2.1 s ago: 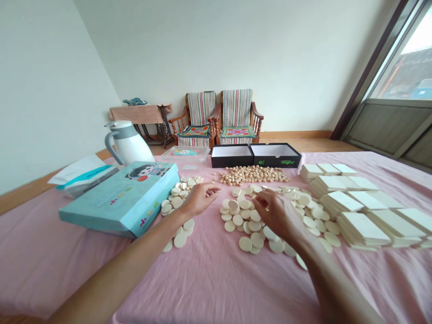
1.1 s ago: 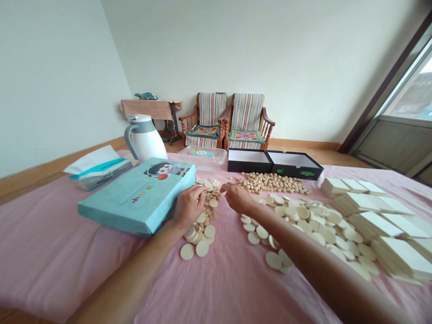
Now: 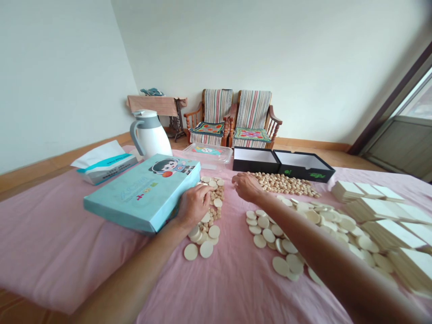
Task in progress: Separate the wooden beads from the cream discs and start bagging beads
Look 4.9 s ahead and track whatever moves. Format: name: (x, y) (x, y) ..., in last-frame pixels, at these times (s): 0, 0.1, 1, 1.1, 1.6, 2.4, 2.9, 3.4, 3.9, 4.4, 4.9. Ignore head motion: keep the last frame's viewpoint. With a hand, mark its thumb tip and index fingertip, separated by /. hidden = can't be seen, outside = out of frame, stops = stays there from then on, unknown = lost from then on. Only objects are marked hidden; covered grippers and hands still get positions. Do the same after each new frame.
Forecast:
right hand: (237, 185)/(234, 184) (235, 187)/(233, 187) (227, 189)/(224, 185) (234, 186)/(231, 182) (234, 186)/(228, 184) (252, 181)/(249, 177) (225, 200)/(221, 196) (253, 179)/(249, 177) (224, 190)/(219, 190) (247, 182)/(244, 180) (219, 192)/(220, 190)

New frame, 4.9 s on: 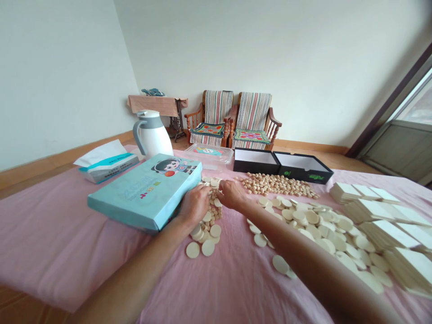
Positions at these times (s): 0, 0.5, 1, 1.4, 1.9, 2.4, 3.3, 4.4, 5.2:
right hand: (220, 192)/(221, 190) (239, 183)/(238, 182) (228, 196)/(222, 194) (227, 200)/(224, 197) (244, 189)/(239, 188) (227, 211)/(219, 212) (227, 215)/(217, 215) (238, 204)/(232, 203) (256, 181)/(252, 179)

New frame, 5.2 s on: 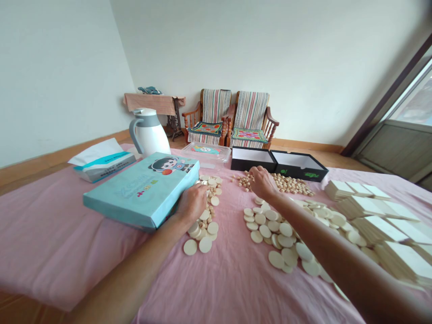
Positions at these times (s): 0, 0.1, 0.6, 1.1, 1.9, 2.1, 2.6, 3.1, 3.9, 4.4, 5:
left hand: (205, 192)/(211, 191) (204, 192)/(211, 189) (202, 192)/(211, 187) (205, 193)/(211, 191) (215, 211)/(217, 215) (219, 210)/(221, 213) (248, 177)/(252, 172) (210, 204)/(216, 207) (218, 205)/(222, 207) (247, 179)/(251, 175) (214, 204)/(217, 206)
right hand: (253, 179)/(249, 177) (247, 181)/(243, 179) (218, 189)/(214, 190) (252, 178)/(249, 176) (272, 238)/(268, 244) (274, 238)/(268, 241) (277, 234)/(272, 236) (274, 240)/(270, 246) (274, 242)/(272, 251) (277, 241)/(276, 249) (276, 243)/(273, 251)

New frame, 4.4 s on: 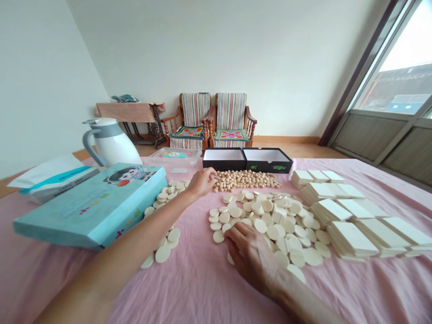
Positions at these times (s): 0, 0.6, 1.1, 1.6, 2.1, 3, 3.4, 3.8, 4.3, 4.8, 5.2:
left hand: (213, 181)/(217, 177) (177, 211)/(180, 213) (211, 186)/(214, 183) (174, 205)/(179, 208) (171, 212)/(177, 214) (202, 185)/(207, 185) (171, 212)/(177, 213) (191, 200)/(195, 201) (192, 194)/(197, 192) (156, 195)/(161, 190) (145, 200)/(153, 195)
right hand: (232, 241)/(231, 250) (231, 243)/(228, 252) (232, 240)/(231, 249) (230, 244)/(228, 252) (231, 242)/(229, 252) (231, 244)/(229, 253) (231, 246)/(230, 256) (231, 246)/(229, 255) (231, 244)/(228, 254) (181, 270)/(178, 257) (152, 253)/(146, 246)

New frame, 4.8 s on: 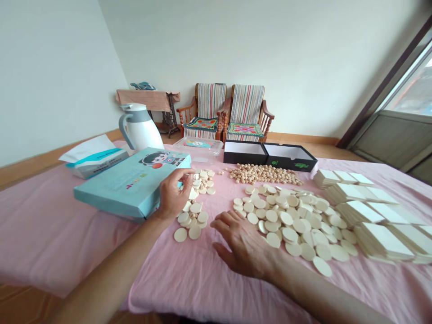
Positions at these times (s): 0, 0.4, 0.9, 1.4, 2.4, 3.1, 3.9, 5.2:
cream wooden disc: (194, 231) (194, 231) (194, 231) (194, 231) (223, 210) hidden hidden hidden
left hand: (192, 177)/(195, 173) (185, 180)/(190, 177) (191, 184)/(196, 175) (193, 186)/(197, 177) (193, 186)/(197, 177) (189, 183)/(193, 174) (189, 184)/(196, 176) (187, 192)/(197, 192)
right hand: (217, 245)/(212, 234) (186, 228)/(180, 221) (214, 207)/(209, 202) (230, 195)/(223, 195) (229, 216)/(225, 210) (210, 222)/(208, 214) (217, 210)/(208, 205) (215, 197)/(211, 198)

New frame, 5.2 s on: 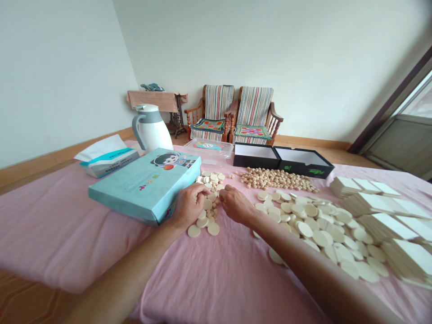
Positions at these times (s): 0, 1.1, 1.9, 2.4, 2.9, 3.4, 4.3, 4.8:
left hand: (200, 195)/(211, 195) (215, 201)/(219, 203) (235, 187)/(237, 188) (239, 169)/(242, 168) (234, 175)/(236, 175) (244, 165)/(247, 162) (239, 161)/(241, 158) (220, 179)/(224, 180)
right hand: (227, 201)/(222, 202) (271, 234)/(269, 243) (270, 239)/(270, 248) (271, 235)/(270, 244) (271, 237)/(269, 246) (271, 237)/(270, 245) (271, 238)/(270, 247) (271, 241)/(271, 251)

